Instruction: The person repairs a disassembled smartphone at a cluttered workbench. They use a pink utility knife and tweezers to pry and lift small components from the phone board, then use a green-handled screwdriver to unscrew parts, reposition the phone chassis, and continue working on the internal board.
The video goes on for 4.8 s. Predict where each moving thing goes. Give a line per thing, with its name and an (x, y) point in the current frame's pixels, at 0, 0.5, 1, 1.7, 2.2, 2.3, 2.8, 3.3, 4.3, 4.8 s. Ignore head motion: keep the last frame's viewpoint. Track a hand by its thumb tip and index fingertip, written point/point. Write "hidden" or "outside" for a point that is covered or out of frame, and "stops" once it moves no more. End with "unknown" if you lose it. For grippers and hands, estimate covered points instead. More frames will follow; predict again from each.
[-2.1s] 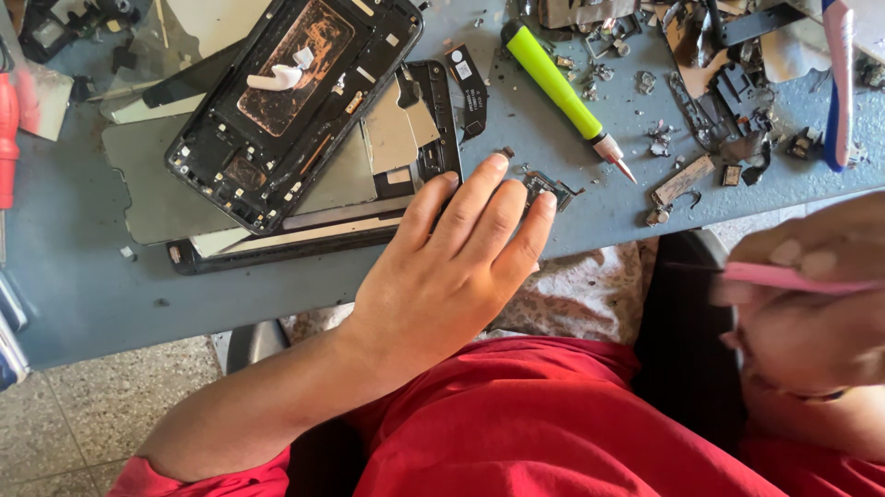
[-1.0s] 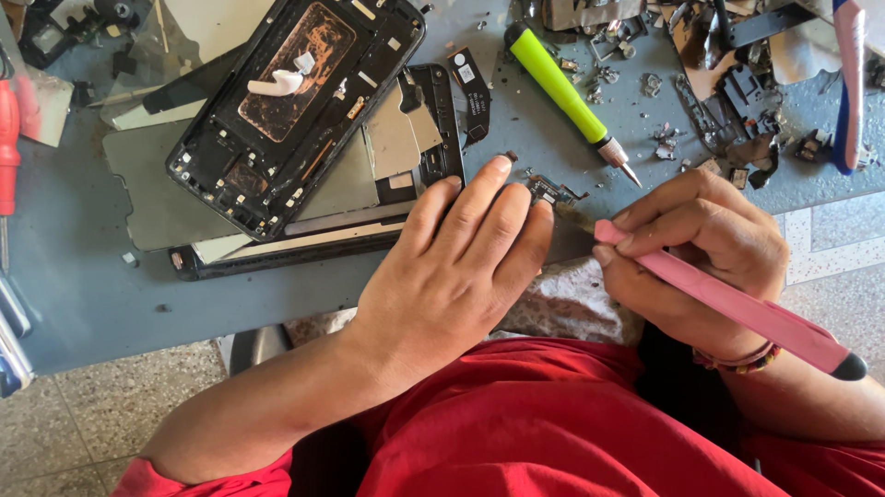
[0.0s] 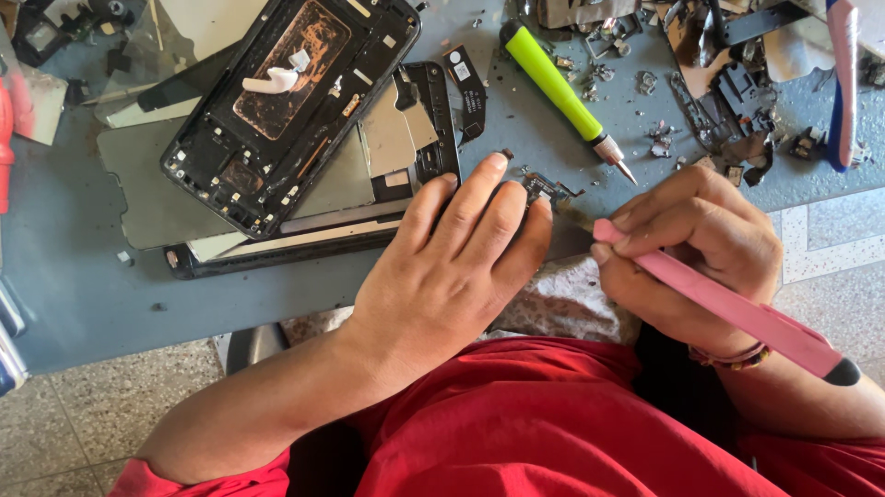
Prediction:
pink utility knife: (719, 300) (725, 303) (729, 306) (722, 313) (729, 317) (722, 330) (737, 339) (708, 326) (691, 315) (699, 319)
small circuit board: (542, 188) (542, 190) (542, 192) (542, 193) (548, 197) (547, 200) (551, 213) (558, 224) (536, 222) (533, 224)
left hand: (517, 248)/(538, 203) (515, 248)/(548, 207) (517, 245)/(552, 207) (516, 250)/(549, 208) (516, 260)/(552, 213) (516, 262)/(551, 215) (539, 288)/(537, 232) (552, 310)/(547, 270) (536, 283)/(513, 250) (535, 285)/(509, 254)
right hand: (596, 247)/(631, 245) (604, 250)/(643, 248) (602, 257)/(642, 253) (599, 259)/(634, 257) (609, 255)/(644, 256) (603, 269)/(637, 271) (616, 271)/(653, 272) (600, 261)/(631, 260) (571, 272)/(607, 270) (570, 278)/(607, 273)

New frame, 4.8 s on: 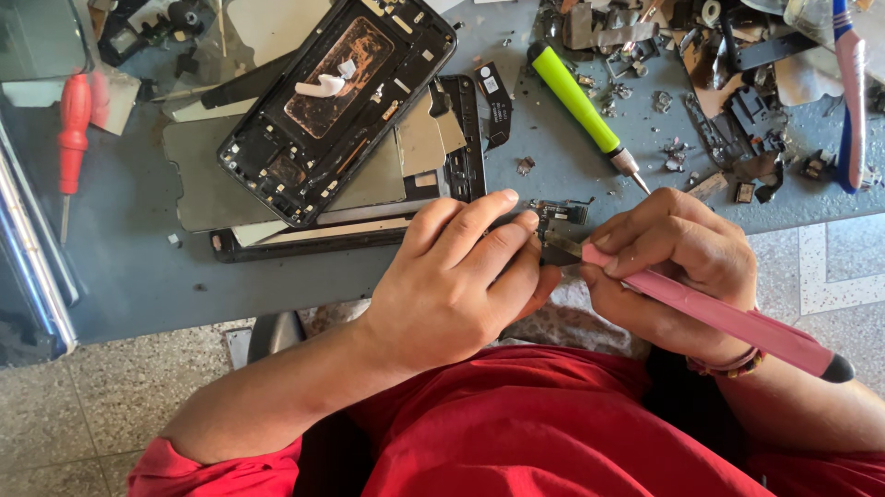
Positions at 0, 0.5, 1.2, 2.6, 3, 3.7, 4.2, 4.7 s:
pink utility knife: (705, 308) (695, 317) (757, 122) (666, 97) stops
green-handled screwdriver: (585, 113) (585, 113) (585, 113) (694, 312) (656, 307) (636, 312) (651, 301) (638, 307)
small circuit board: (552, 218) (545, 213) (540, 225) stops
left hand: (551, 275)/(529, 245) (552, 272)/(529, 242) (546, 279)/(538, 241) (541, 273)/(524, 250) (537, 279)/(531, 258) (526, 273)/(523, 257) (537, 275)/(520, 257) (535, 273)/(519, 256)
right hand: (584, 273)/(619, 266) (589, 271)/(620, 271) (693, 163)/(711, 161) (608, 268)/(640, 258) (579, 273)/(603, 269) (565, 272)/(592, 277) (577, 265)/(605, 268) (563, 276)/(590, 273)

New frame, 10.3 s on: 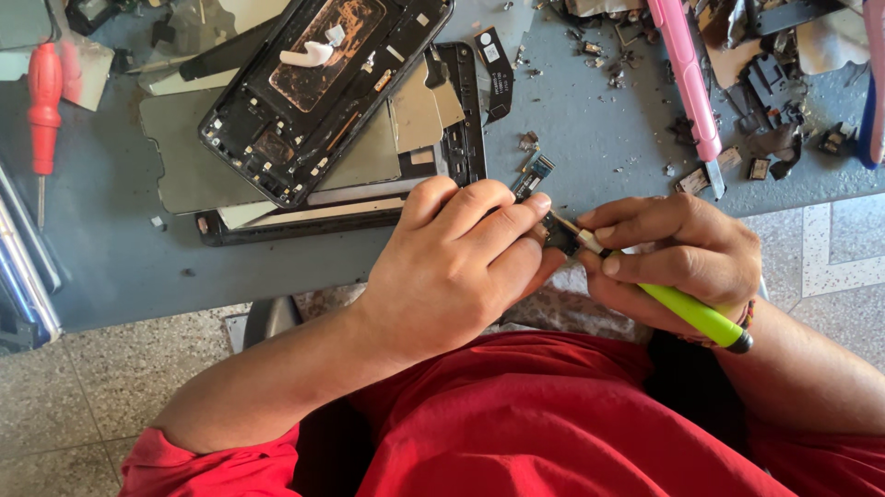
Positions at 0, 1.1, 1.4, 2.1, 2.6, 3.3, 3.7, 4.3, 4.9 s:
green-handled screwdriver: (661, 290) (708, 318) (706, 306) (670, 305) (655, 311) (663, 299) stops
left hand: (554, 262)/(526, 245) (541, 263)/(549, 227) (553, 268)/(542, 224) (557, 265)/(541, 228) (543, 257)/(530, 244) (539, 253)/(533, 241) (536, 255)/(532, 239) (537, 259)/(542, 235) (539, 259)/(539, 243)
right hand: (581, 261)/(611, 262) (617, 297)/(654, 297) (622, 277)/(659, 278) (594, 272)/(624, 276) (578, 258)/(604, 270) (583, 273)/(617, 272) stops

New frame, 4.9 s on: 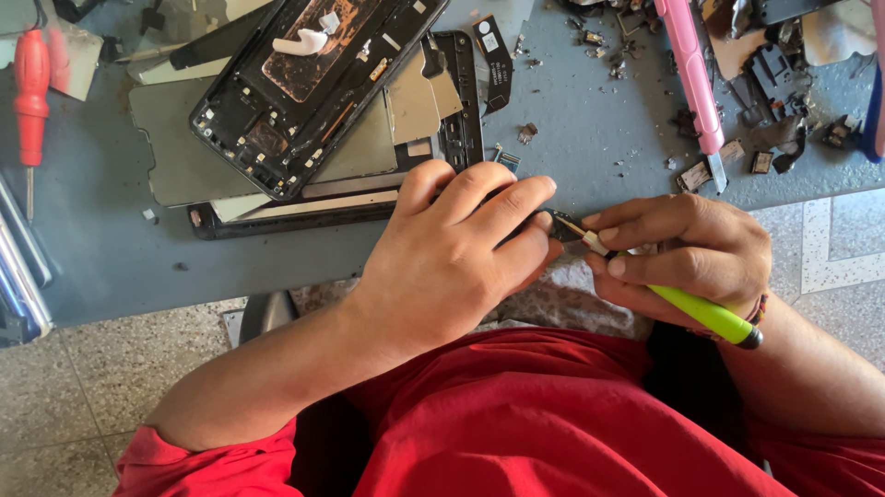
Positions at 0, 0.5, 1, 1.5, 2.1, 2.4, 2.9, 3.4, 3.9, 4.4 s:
green-handled screwdriver: (666, 290) (668, 291) (660, 285) (674, 281) (674, 280) (673, 283) (674, 287) (702, 291) outside (813, 26)
small circuit board: (549, 214) (554, 215) (555, 213) (556, 214) (557, 213) (557, 216) (564, 223) (584, 225) (591, 209) (571, 205)
left hand: (536, 251)/(537, 235) (538, 253)/(541, 234) (541, 254)/(537, 241) (546, 247)/(538, 235) (548, 246)/(538, 233) (548, 253)/(537, 239) (546, 260)/(542, 243) (566, 260)/(569, 231) (586, 261)/(588, 242) (556, 252)/(556, 223)
right hand: (586, 265)/(617, 265) (586, 265)/(618, 265) (584, 255)/(614, 258) (592, 254)/(629, 259) (592, 249)/(629, 258) (593, 256)/(628, 263) (602, 263)/(634, 269) (622, 260)/(667, 264) outside (827, 55)/(880, 20)

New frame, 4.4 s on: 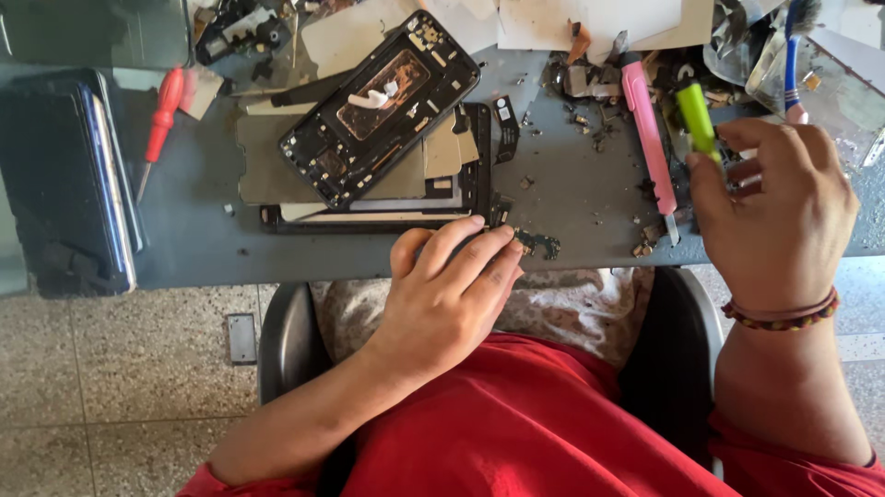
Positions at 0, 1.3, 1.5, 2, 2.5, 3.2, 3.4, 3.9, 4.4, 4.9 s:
green-handled screwdriver: (704, 138) (685, 147) stops
blue and pink toothbrush: (794, 105) (794, 105) (806, 111) (710, 241) (653, 245) (641, 257) (634, 260) (650, 229) (733, 170) (735, 150)
small circuit board: (527, 239) (555, 236) (553, 235) (559, 233) (559, 241) (555, 232) (554, 233) (547, 225) stops
left hand: (515, 272)/(515, 250) (537, 279)/(548, 249) (559, 278)/(550, 248) (566, 284)/(556, 253) (565, 285)/(551, 254) (551, 278)/(545, 238) (545, 268)/(544, 235) (526, 256)/(538, 232) (545, 269)/(540, 233) (565, 283)/(544, 231)
right hand: (707, 159)/(734, 142) (760, 158)/(785, 150) (797, 160)/(822, 146) (717, 259)/(715, 264) (675, 269)/(651, 232) (643, 277)/(644, 241) (635, 282)/(631, 244) (651, 247)/(658, 212) (730, 209)/(747, 181) (749, 192)/(769, 167)

